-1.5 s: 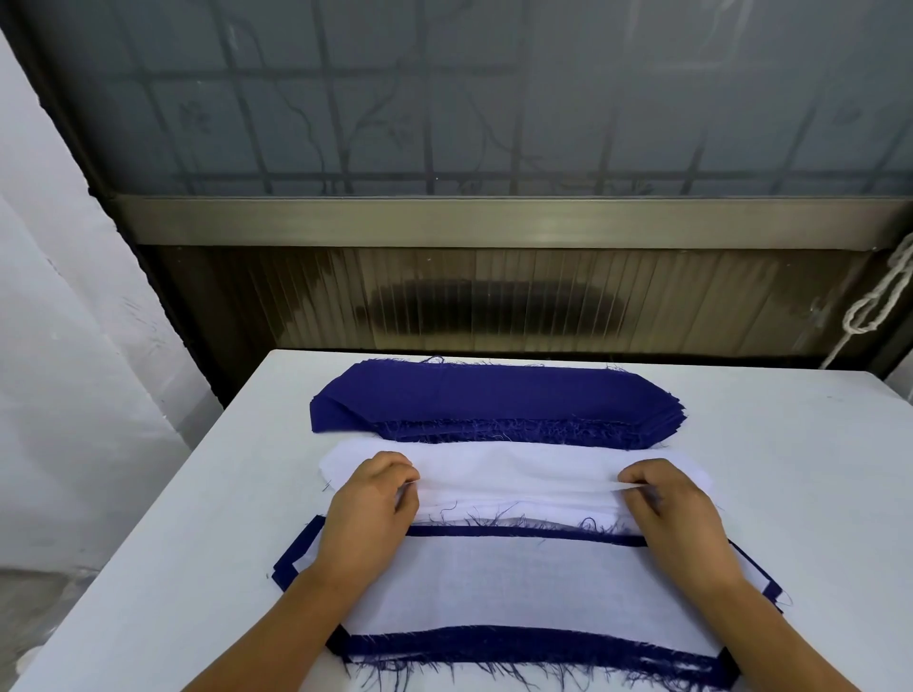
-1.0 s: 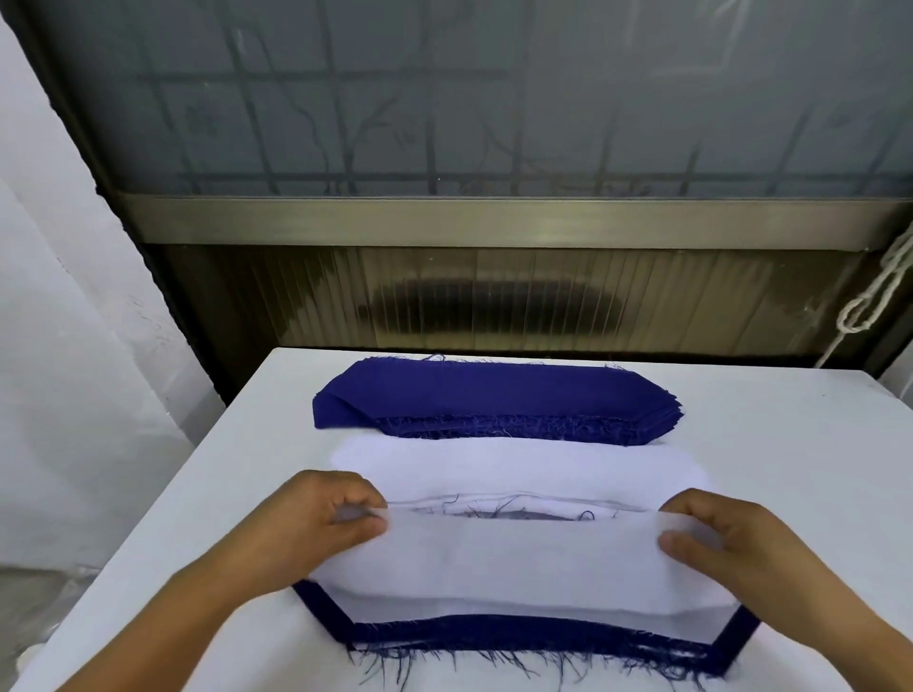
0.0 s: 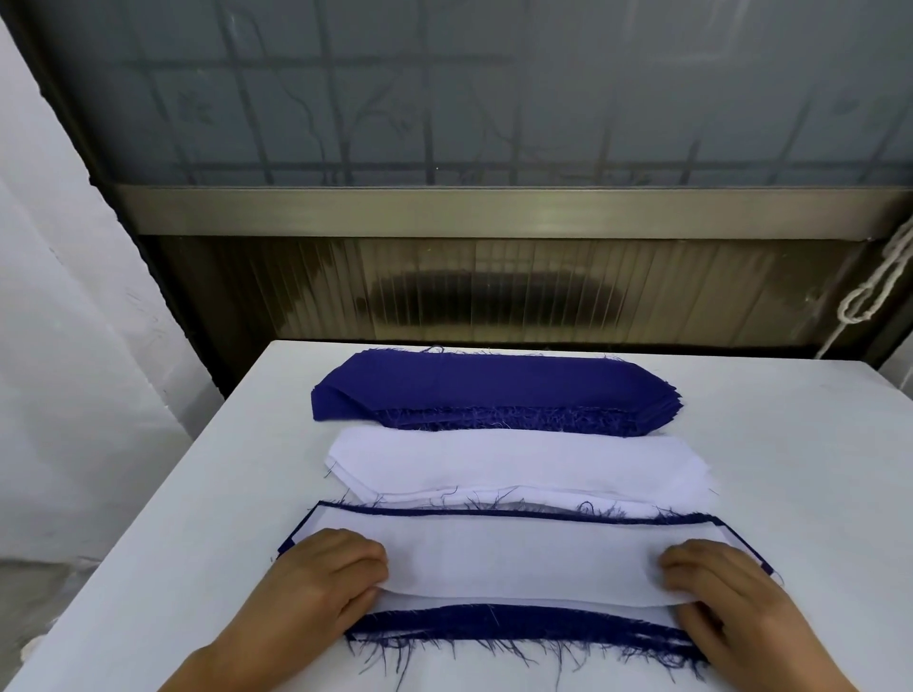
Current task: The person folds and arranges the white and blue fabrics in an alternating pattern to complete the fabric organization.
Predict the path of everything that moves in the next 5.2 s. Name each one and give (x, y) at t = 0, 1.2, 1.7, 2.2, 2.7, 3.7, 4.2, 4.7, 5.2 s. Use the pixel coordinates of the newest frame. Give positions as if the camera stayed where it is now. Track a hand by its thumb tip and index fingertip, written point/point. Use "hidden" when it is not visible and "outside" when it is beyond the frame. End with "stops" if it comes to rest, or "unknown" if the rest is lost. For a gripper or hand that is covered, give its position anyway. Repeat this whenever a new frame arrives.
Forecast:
blue fabric piece: (499, 381) (499, 381) (499, 381) (499, 381) (500, 376) (499, 379) (510, 414) (516, 530) (522, 543)
left hand: (376, 584)/(384, 578) (374, 552)/(368, 562) (419, 466)/(422, 466) (429, 402)/(441, 390) (431, 388)/(438, 396) (427, 385)/(433, 379) (398, 426)/(406, 418) (387, 510)/(393, 513) (371, 548)/(373, 551)
right hand: (680, 571)/(663, 576) (646, 595)/(650, 587) (619, 485)/(615, 485) (598, 410)/(587, 394) (596, 401)/(590, 402) (589, 392)/(585, 393) (635, 454)/(622, 445) (651, 528)/(649, 536) (665, 565)/(653, 572)

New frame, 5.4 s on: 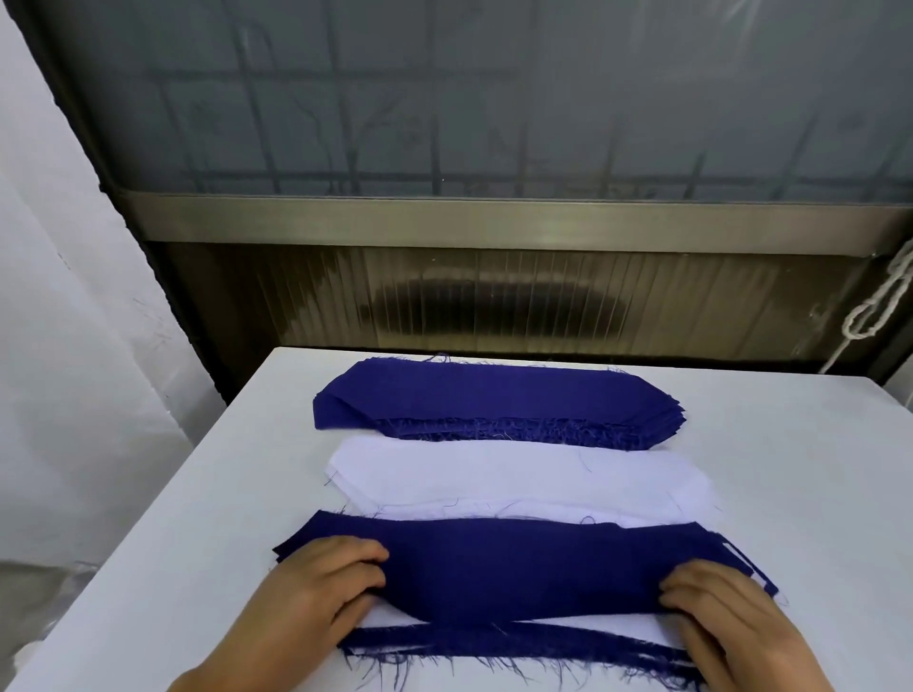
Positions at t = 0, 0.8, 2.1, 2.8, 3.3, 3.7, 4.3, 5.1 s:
blue fabric piece: (502, 392) (502, 392) (502, 392) (505, 389) (505, 392) (505, 393) (522, 586) (526, 583)
left hand: (380, 581)/(384, 589) (418, 596)/(412, 587) (405, 473)/(416, 460) (442, 400)/(446, 406) (442, 390)/(444, 388) (422, 388)/(432, 384) (383, 525)/(384, 530) (395, 605)/(393, 607)
right hand: (677, 593)/(658, 599) (653, 580)/(647, 592) (624, 474)/(614, 462) (592, 406)/(584, 407) (588, 396)/(583, 403) (594, 401)/(588, 404) (657, 545)/(654, 553) (677, 598)/(663, 610)

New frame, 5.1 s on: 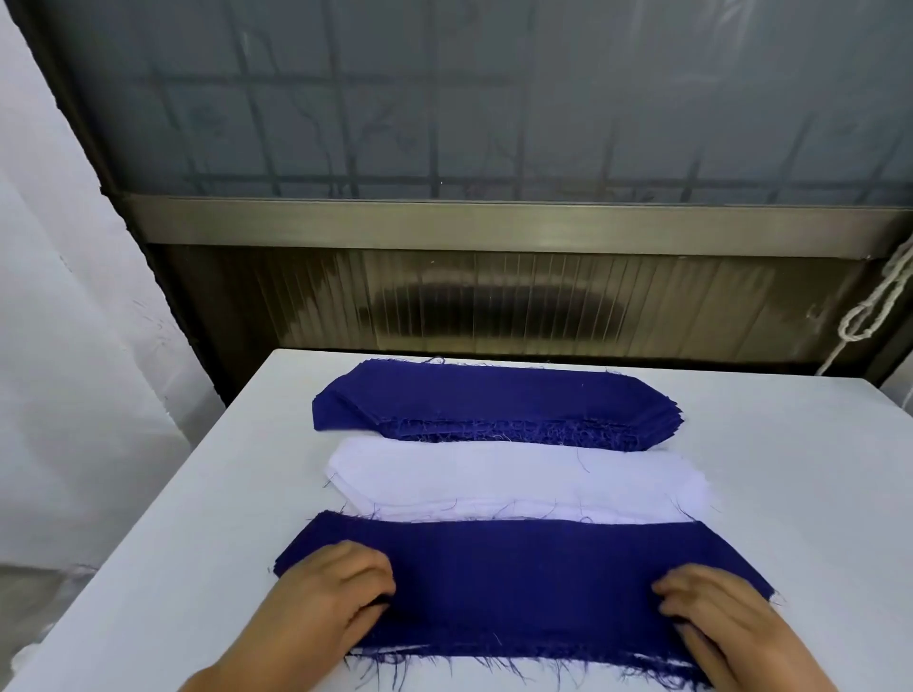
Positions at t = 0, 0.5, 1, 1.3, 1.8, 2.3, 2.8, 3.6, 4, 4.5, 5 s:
white fabric piece: (518, 477) (518, 477) (518, 477) (518, 477) (518, 477) (518, 477) (517, 478) (512, 474) (512, 553) (522, 485) (519, 571)
left hand: (393, 605)/(391, 607) (384, 619)/(390, 622) (453, 580)/(436, 575) (447, 545)/(432, 554) (435, 498)/(438, 472) (443, 501)/(449, 495) (437, 473)/(442, 476) (391, 464)/(399, 468) (366, 521)/(361, 524) (370, 486)/(372, 487) (359, 582)/(366, 582)
right hand: (673, 597)/(660, 610) (678, 601)/(671, 618) (590, 575)/(594, 579) (581, 557)/(587, 565) (603, 511)/(595, 484) (600, 495)/(587, 489) (593, 489)/(600, 492) (627, 467)/(616, 468) (664, 528)/(657, 529) (689, 499)/(673, 499) (661, 593)/(652, 592)

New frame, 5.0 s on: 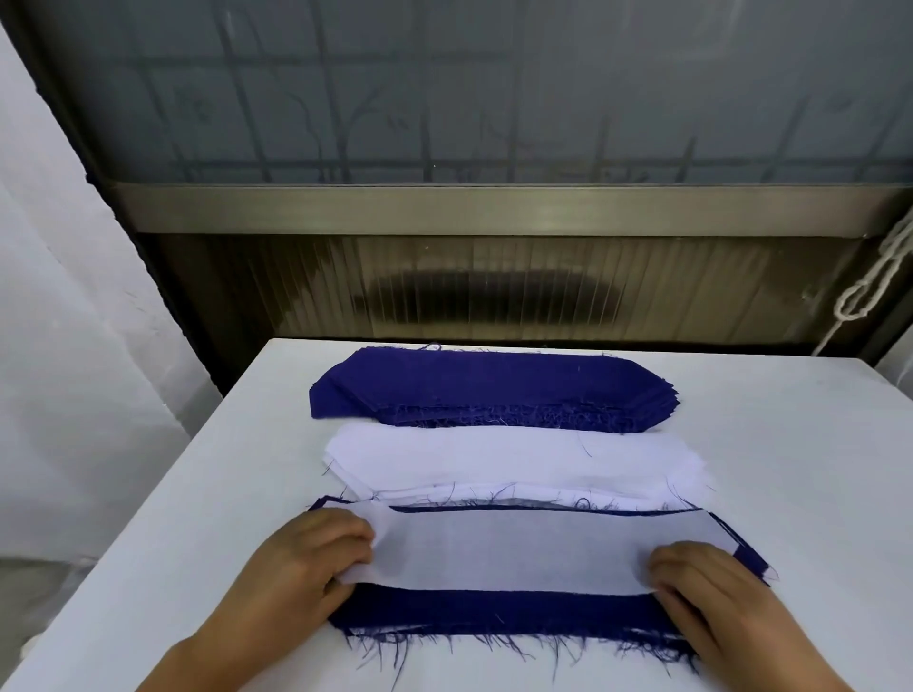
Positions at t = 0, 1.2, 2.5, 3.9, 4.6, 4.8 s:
white fabric piece: (515, 459) (515, 459) (518, 461) (521, 497) (516, 482) (516, 551)
left hand: (359, 565)/(366, 564) (350, 588)/(388, 560) (455, 480)/(464, 474) (403, 485)/(412, 489) (355, 496)/(362, 488) (366, 562)/(376, 560)
right hand: (656, 569)/(648, 569) (652, 550)/(646, 560) (595, 472)/(588, 470) (643, 503)/(641, 512) (682, 506)/(663, 503) (662, 565)/(646, 562)

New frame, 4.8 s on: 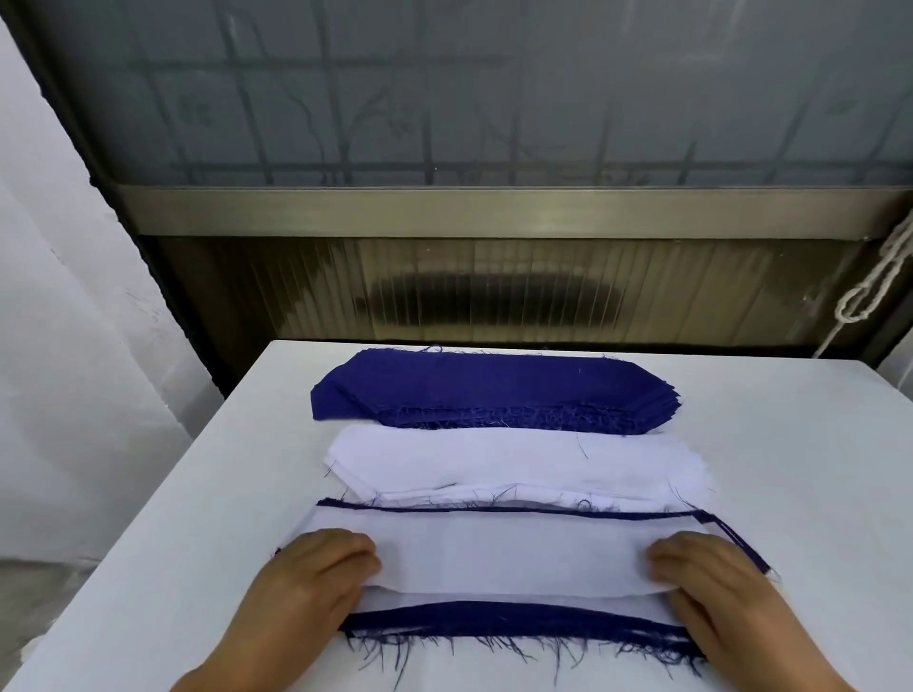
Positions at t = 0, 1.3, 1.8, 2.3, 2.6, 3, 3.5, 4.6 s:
blue fabric piece: (498, 381) (498, 381) (498, 381) (498, 381) (498, 381) (498, 376) (499, 379) (518, 522)
left hand: (368, 564)/(377, 562) (434, 551)/(435, 552) (359, 532)/(357, 531) (442, 405)/(443, 379) (421, 427)/(436, 410) (432, 388)/(434, 397) (435, 388)/(446, 389) (375, 496)/(386, 492)
right hand: (664, 568)/(648, 565) (596, 553)/(594, 551) (659, 544)/(669, 548) (589, 413)/(582, 389) (595, 401)/(586, 398) (593, 394)/(588, 398) (587, 404)/(581, 406) (659, 508)/(652, 516)

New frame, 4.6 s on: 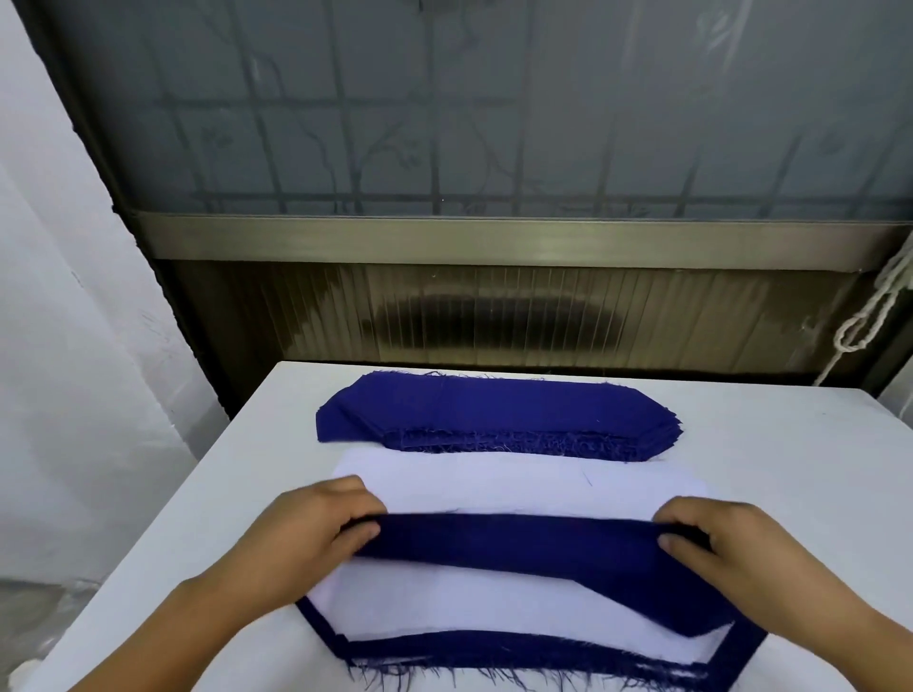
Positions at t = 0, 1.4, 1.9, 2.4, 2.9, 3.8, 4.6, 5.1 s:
blue fabric piece: (521, 549) (523, 591) (525, 597) stops
left hand: (379, 520)/(390, 516) (341, 620)/(361, 577) (455, 603)/(450, 600) (381, 557)/(362, 572) (442, 429)/(443, 399) (437, 400)/(433, 406) (441, 392)/(440, 398) (400, 402)/(399, 400)
right hand: (661, 537)/(655, 545) (675, 618)/(664, 626) (606, 590)/(605, 594) (658, 603)/(670, 600) (594, 432)/(589, 410) (594, 406)/(590, 419) (576, 413)/(581, 414) (599, 410)/(591, 409)

